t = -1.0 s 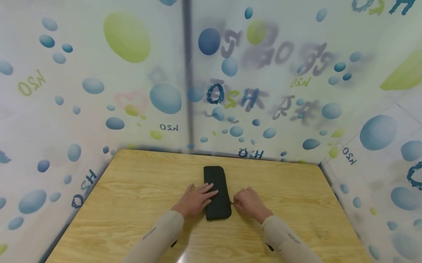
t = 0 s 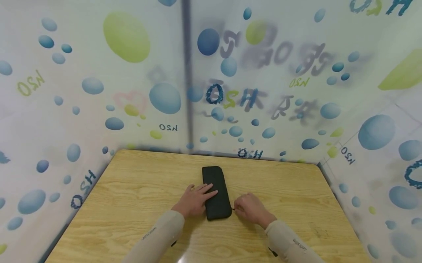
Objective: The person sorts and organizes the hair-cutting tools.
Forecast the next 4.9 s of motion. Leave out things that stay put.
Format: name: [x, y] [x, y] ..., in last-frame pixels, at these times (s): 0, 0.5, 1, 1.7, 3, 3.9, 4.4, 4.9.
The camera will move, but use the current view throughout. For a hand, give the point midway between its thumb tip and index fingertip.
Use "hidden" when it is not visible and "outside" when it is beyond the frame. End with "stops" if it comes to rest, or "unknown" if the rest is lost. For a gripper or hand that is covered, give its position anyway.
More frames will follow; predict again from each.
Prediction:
left hand: [209, 198] [219, 201] [221, 201] [220, 202] [219, 206] [220, 205] [216, 195] [224, 199]
right hand: [232, 211] [236, 209] [238, 212] [236, 221] [227, 228] [225, 228] [238, 219] [255, 206]

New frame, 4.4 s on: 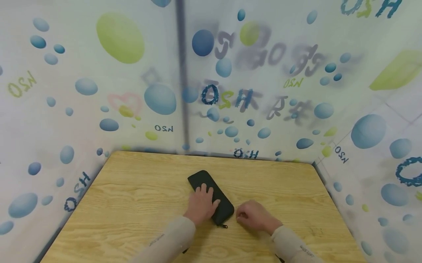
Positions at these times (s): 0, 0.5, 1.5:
left hand: [212, 196] [220, 199] [216, 210]
right hand: [234, 219] [251, 206] [256, 200]

